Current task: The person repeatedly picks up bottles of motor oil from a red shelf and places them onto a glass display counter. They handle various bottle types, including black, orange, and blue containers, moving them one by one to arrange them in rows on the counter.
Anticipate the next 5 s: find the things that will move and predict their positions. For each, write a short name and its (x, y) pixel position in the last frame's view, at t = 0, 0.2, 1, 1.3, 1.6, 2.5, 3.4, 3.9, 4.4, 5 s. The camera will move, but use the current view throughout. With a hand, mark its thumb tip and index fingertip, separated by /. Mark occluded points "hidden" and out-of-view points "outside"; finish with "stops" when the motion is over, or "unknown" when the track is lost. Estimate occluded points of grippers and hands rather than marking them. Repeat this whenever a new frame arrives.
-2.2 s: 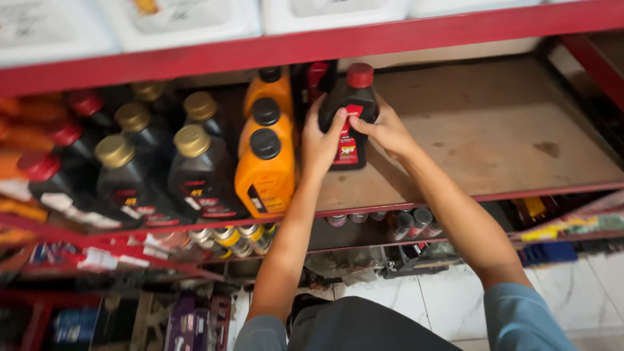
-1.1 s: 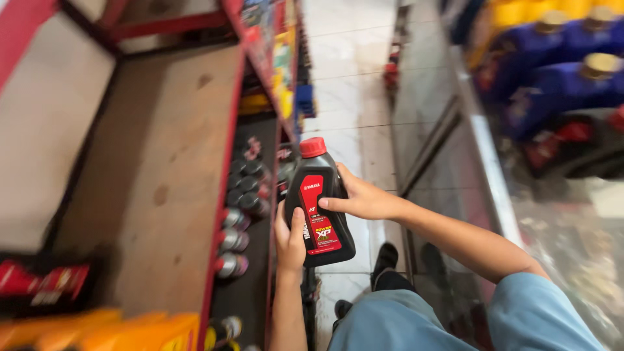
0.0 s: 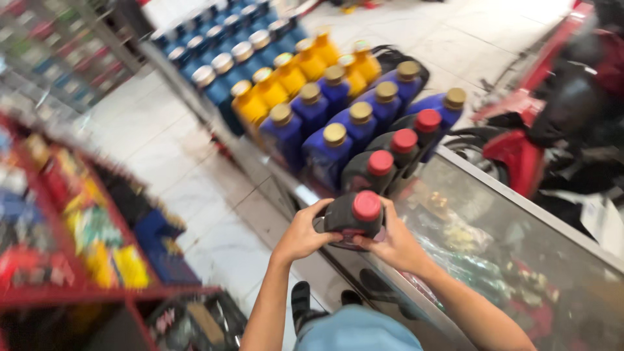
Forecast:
black oil bottle with red cap: (355, 218) (348, 210) (351, 203) (347, 205) (345, 206) (334, 170) stops
left hand: (341, 238)/(338, 203) (335, 226)/(336, 191) (325, 213)/(330, 196) (324, 220)/(326, 200) (323, 219)/(323, 205) (271, 302)/(262, 291) outside outside outside outside
right hand: (355, 240)/(369, 196) (346, 230)/(367, 197) (339, 230)/(363, 215) (335, 236)/(373, 208) (332, 232)/(359, 208) (332, 303)/(325, 281) outside outside outside outside

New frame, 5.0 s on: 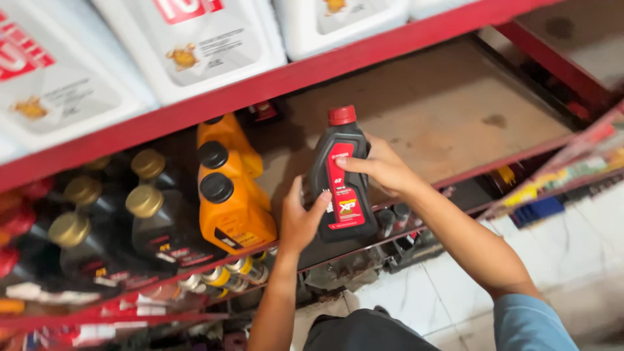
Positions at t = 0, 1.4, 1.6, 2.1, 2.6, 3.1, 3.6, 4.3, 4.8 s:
black oil bottle with red cap: (342, 180) outside hidden hidden hidden hidden hidden hidden hidden
left hand: (328, 193)/(320, 177) outside outside outside outside outside outside (543, 324)/(552, 278) (406, 211)/(390, 173)
right hand: (340, 160)/(333, 140) outside outside outside outside outside outside outside (408, 196)/(408, 155)

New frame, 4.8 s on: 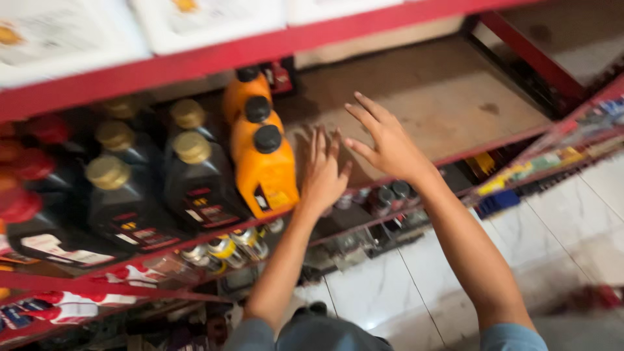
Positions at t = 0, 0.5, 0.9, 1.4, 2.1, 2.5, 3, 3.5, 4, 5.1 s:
black oil bottle with red cap: (280, 76) (272, 72) (267, 70) (289, 113) (422, 190) (457, 330) outside outside outside outside
left hand: (351, 165)/(337, 127) (337, 156)/(321, 121) (305, 150)/(285, 115) (296, 116)/(258, 94) (409, 177)/(405, 165) (441, 302)/(441, 295) outside outside outside outside
right hand: (348, 145)/(350, 107) (302, 29)/(310, 4) (285, 16)/(294, 0) (284, 71)/(283, 59) (412, 198)/(426, 169) (454, 317)/(457, 309) outside outside outside outside

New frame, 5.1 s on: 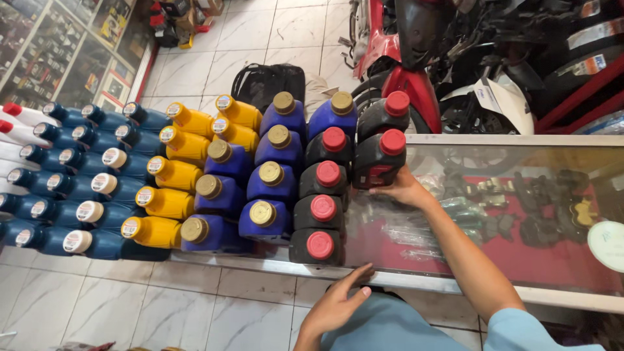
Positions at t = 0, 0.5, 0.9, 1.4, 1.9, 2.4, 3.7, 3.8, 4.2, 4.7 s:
black oil bottle with red cap: (379, 160) (373, 163) (359, 169) stops
orange oil bottle with black cap: outside outside outside outside outside outside outside (369, 346) (378, 268) (375, 216)
left hand: (368, 291)/(370, 265) (377, 287)/(376, 262) (368, 289)/(363, 276) (343, 350)/(339, 342) outside outside outside outside (386, 302)/(350, 276) (365, 246)/(345, 220)
right hand: (372, 193)/(375, 162) (367, 195)/(378, 150) (380, 226)/(376, 201) (335, 289)/(336, 286) outside outside outside outside/(345, 336) (392, 289)/(370, 248) (377, 245)/(386, 197)

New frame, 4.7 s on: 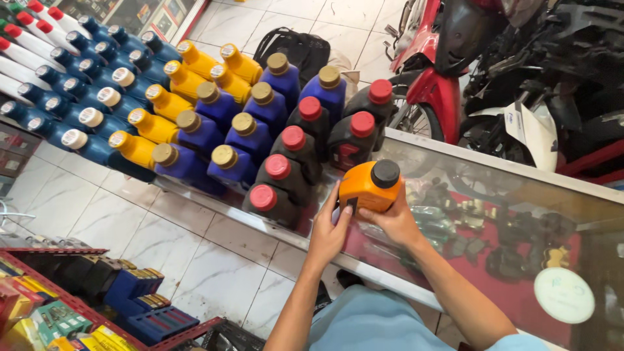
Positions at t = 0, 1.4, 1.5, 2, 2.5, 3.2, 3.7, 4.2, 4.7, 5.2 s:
orange oil bottle with black cap: (369, 186) (344, 165) (330, 178) stops
orange oil bottle with black cap: outside outside outside outside outside outside outside outside (304, 289) (326, 239)
left hand: (349, 207)/(338, 180) (349, 216)/(326, 184) (343, 220)/(330, 194) (274, 301)/(279, 297) outside outside outside outside (296, 314)/(274, 287) (309, 259)/(294, 230)
right hand: (362, 213)/(384, 172) (349, 193)/(366, 167) (349, 197)/(369, 174) (281, 299)/(278, 288) outside outside outside outside (306, 284)/(305, 247) (328, 257)/(347, 222)

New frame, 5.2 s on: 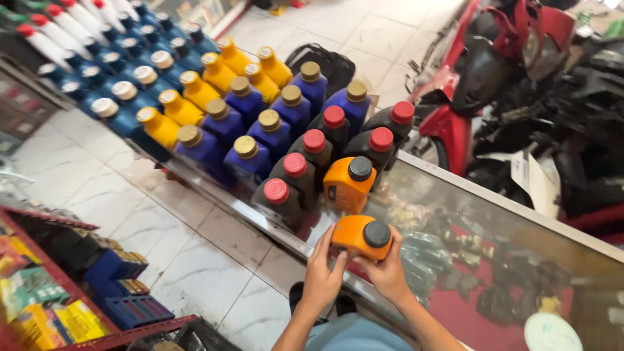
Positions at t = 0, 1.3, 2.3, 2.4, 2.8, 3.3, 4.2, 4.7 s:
orange oil bottle with black cap: (361, 238) (321, 199) stops
orange oil bottle with black cap: hidden hidden hidden hidden outside outside outside (302, 241)
left hand: (344, 252)/(333, 223) (315, 247)/(314, 231) outside outside outside outside (224, 342)/(205, 316) (307, 257)/(289, 219)
right hand: (357, 257)/(382, 227) (336, 234)/(354, 218) outside outside outside outside (218, 348)/(199, 274) (309, 258)/(334, 219)

